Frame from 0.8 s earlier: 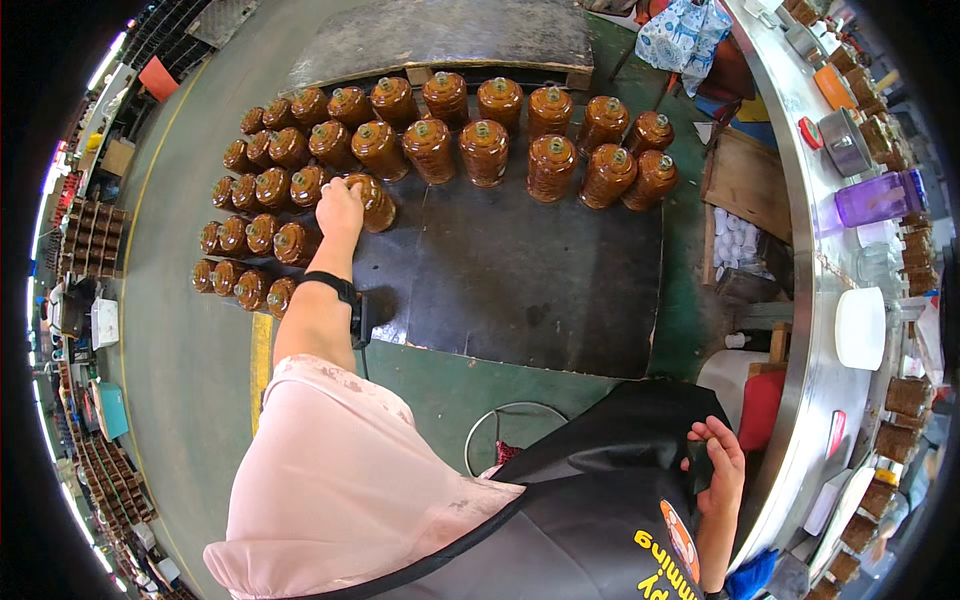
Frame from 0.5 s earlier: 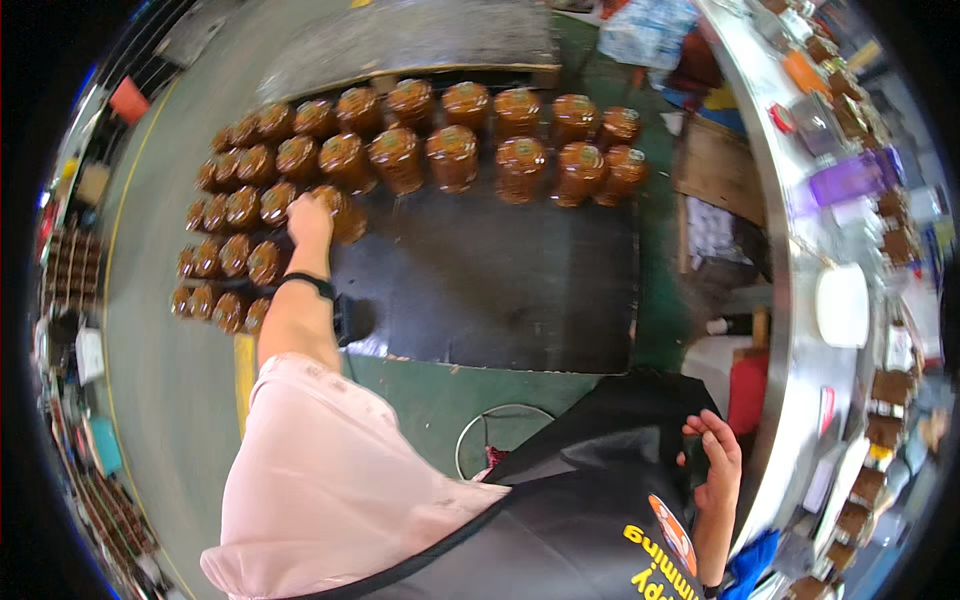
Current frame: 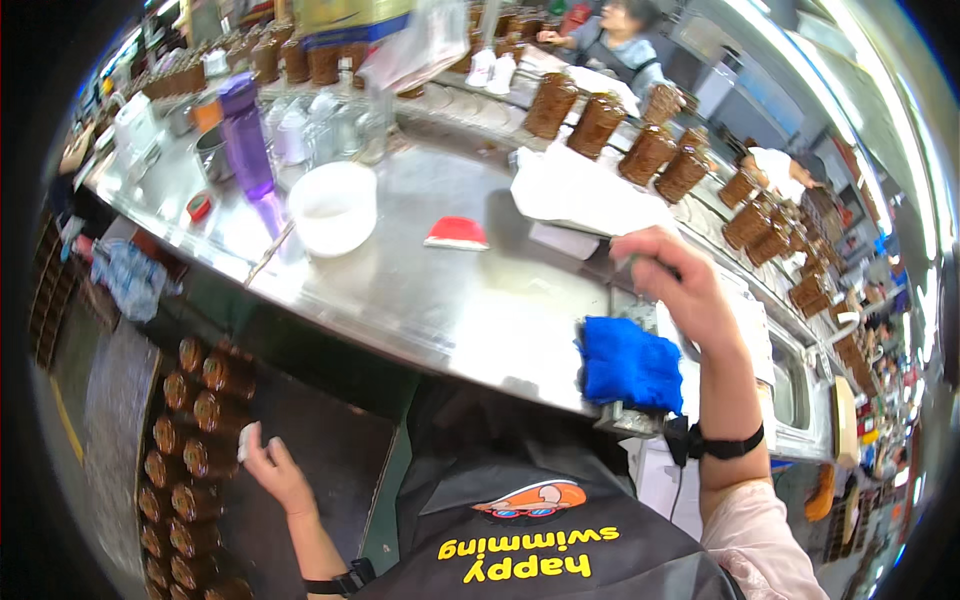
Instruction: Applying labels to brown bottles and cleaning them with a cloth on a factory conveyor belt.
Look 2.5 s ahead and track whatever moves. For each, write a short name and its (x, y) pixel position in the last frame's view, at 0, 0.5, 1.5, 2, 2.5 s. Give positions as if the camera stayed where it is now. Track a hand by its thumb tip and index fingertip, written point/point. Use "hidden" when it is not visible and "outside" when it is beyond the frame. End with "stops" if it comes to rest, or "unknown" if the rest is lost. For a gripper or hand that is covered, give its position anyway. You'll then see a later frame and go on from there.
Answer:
brown bottle: (684, 171) (684, 171) (707, 315) (635, 325) (650, 325)
small white cloth: (247, 439) (376, 376) (688, 276) hidden hidden
left hand: (270, 445)/(254, 431) (396, 388)/(404, 380) (711, 302)/(688, 255) (669, 293)/(658, 298) (654, 306)/(626, 286)
right hand: (636, 268)/(619, 249) (688, 158)/(693, 144) (773, 249)/(764, 250) (688, 287)/(666, 283) (699, 296)/(681, 282)

